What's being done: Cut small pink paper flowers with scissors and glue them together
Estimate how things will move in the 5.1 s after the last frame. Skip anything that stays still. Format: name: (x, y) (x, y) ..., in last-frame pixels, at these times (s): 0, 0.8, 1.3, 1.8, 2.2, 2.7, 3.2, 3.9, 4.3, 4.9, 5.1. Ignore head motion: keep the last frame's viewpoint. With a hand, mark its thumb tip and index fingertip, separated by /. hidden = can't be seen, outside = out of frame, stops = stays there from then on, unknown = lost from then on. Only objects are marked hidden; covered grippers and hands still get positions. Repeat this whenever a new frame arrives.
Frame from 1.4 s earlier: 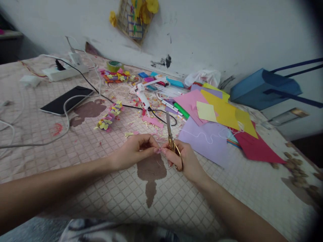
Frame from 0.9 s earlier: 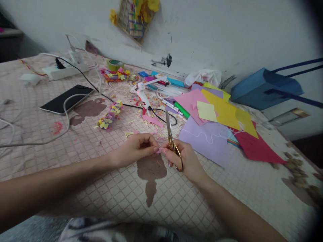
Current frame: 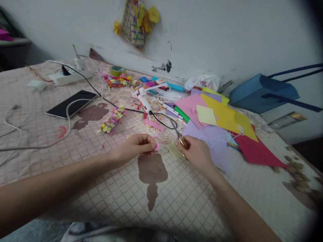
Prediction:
small pink paper flower: (157, 147) (136, 131) (140, 134) (143, 132) (150, 132) (154, 129) (152, 132) (148, 135) (144, 138) (137, 134) (133, 136)
thin white string: hidden (153, 139) (152, 138) (147, 135) (144, 133) (146, 132) (145, 136) (142, 137) (145, 135) (152, 134) (148, 132)
left hand: (158, 146)/(155, 149) (137, 129)/(135, 132) (139, 133)/(138, 136) (143, 132)/(143, 135) (135, 134)/(138, 134) (135, 133)/(140, 134) (137, 143)/(139, 142) (133, 137)/(136, 135) (145, 137)/(143, 141) (135, 132)/(133, 138) (133, 135)/(131, 140)
right hand: (179, 143)/(183, 148) (186, 143)/(191, 144) (183, 137)/(181, 137) (145, 134)/(146, 137) (153, 133)/(153, 135) (156, 130)/(156, 133) (154, 133)/(155, 135) (151, 137)/(151, 138) (147, 140)/(147, 141) (161, 113)/(162, 114) (146, 106)/(149, 101)

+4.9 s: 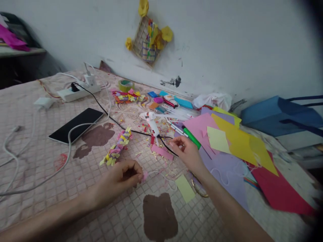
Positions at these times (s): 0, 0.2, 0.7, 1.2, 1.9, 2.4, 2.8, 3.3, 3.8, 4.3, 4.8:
white hot glue gun: (151, 121) (150, 120) (165, 112) (182, 159) (177, 173) (169, 175) (168, 176) (169, 175) (173, 176) (185, 166) (188, 166)
thin white string: (163, 176) (158, 173) (156, 173) (153, 171) hidden hidden hidden hidden hidden (156, 174) (157, 172)
left hand: (144, 175)/(141, 180) (141, 176)/(138, 182) (137, 178)/(135, 182) (135, 178)/(138, 181) (133, 189)/(139, 187) (133, 192)/(140, 192) (134, 192)/(140, 191) (135, 191)/(140, 192) (134, 189)/(140, 190) (140, 177)/(141, 179) (141, 176)/(141, 179)
right hand: (172, 144)/(172, 143) (155, 132)/(158, 125) (161, 122)/(164, 126) (180, 173)/(180, 175) (177, 186)/(179, 186) (171, 185)/(168, 183) (169, 185)/(166, 182) (170, 185)/(165, 179) (174, 187)/(174, 186) (182, 178)/(181, 180) (185, 178)/(187, 183)

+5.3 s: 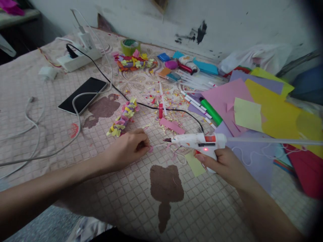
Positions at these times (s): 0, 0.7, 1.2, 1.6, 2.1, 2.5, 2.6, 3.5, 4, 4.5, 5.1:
white hot glue gun: (203, 143) (202, 143) (201, 143) (207, 136) (204, 114) (189, 89) (186, 88) (150, 84) (151, 86) stops
left hand: (147, 147)/(147, 150) (148, 146)/(147, 148) (148, 147)/(148, 147) (144, 145)/(146, 146) (143, 152)/(144, 153) (143, 154)/(150, 155) (143, 154)/(149, 156) (139, 151)/(147, 149) (143, 154)/(152, 151) (146, 163)/(150, 161) (147, 159)/(150, 155)
right hand: (197, 154)/(198, 159) (196, 154)/(202, 162) (196, 155)/(203, 164) (198, 148)/(203, 162) (195, 125)/(197, 137) (181, 103)/(184, 113) (180, 100)/(182, 109) (149, 92)/(153, 86) (174, 138)/(170, 131) (187, 146)/(181, 141) (185, 159)/(178, 155)

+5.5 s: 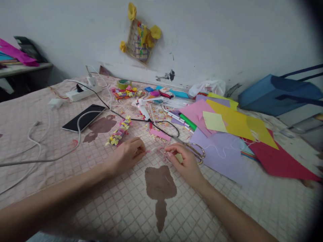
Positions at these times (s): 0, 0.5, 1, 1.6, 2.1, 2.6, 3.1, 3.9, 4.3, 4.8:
small pink paper flower: (148, 151) (151, 157) (151, 154) (152, 156) (151, 156) (149, 155) (149, 153) (142, 147) (139, 149) (139, 149)
thin white string: (159, 149) (157, 157) (158, 154) (158, 155) (158, 155) (157, 153) (158, 151) (170, 153) stops
left hand: (144, 152)/(144, 154) (146, 161)/(150, 160) (149, 155)/(148, 155) (151, 160)/(154, 159) (151, 159)/(151, 162) (150, 158)/(151, 161) (148, 157)/(150, 153) (139, 147)/(141, 142) (135, 144)/(138, 140) (156, 142)/(160, 140)
right hand: (171, 154)/(165, 151) (156, 163)/(154, 151) (156, 159)/(154, 156) (158, 156)/(156, 158) (158, 157)/(156, 157) (161, 155)/(159, 155) (164, 153)/(162, 149) (188, 139)/(186, 140) (181, 146)/(179, 147) (177, 158)/(176, 154)

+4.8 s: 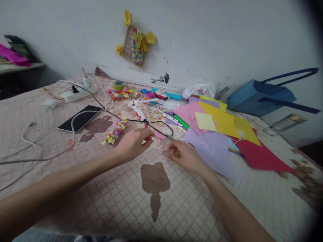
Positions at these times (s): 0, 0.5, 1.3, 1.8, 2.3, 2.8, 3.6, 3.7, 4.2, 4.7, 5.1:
pink paper strip: (159, 135) (159, 135) (159, 135) (159, 135) (159, 135) (159, 135) (168, 136) (168, 137) (167, 142) (163, 142) (157, 144)
left hand: (151, 141)/(155, 139) (146, 137)/(148, 137) (148, 143)/(151, 143) (156, 161)/(164, 155) (159, 167)/(163, 167) (163, 183)/(164, 182) (161, 172)/(164, 174) (160, 169)/(164, 170) (162, 179)/(165, 179) (152, 154)/(156, 144) (151, 155)/(159, 152)
right hand: (171, 155)/(170, 152) (178, 147)/(177, 148) (183, 138)/(183, 133) (183, 141)/(181, 140) (180, 145)/(178, 147) (168, 139)/(166, 138) (173, 144)/(174, 148) (172, 147)/(174, 149) (174, 145)/(173, 142) (169, 154)/(164, 152) (172, 151)/(168, 149)

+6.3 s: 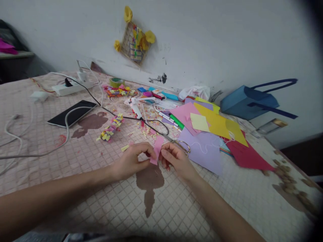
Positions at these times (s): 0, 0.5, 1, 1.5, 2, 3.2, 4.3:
gold-handled scissors: (182, 146) (182, 146) (182, 146) (182, 146) (182, 146) (182, 146) (174, 144)
left hand: (153, 160)/(155, 160) (157, 159)/(155, 160) (157, 159)/(153, 159) (157, 159)/(155, 153) (159, 160)/(156, 158) (160, 167)/(156, 171) (155, 153)/(149, 156)
right hand: (162, 152)/(163, 155) (160, 154)/(161, 158) (161, 151)/(159, 158) (161, 150)/(159, 159) (159, 154)/(159, 159) (158, 155)/(159, 160) (174, 146)/(177, 148)

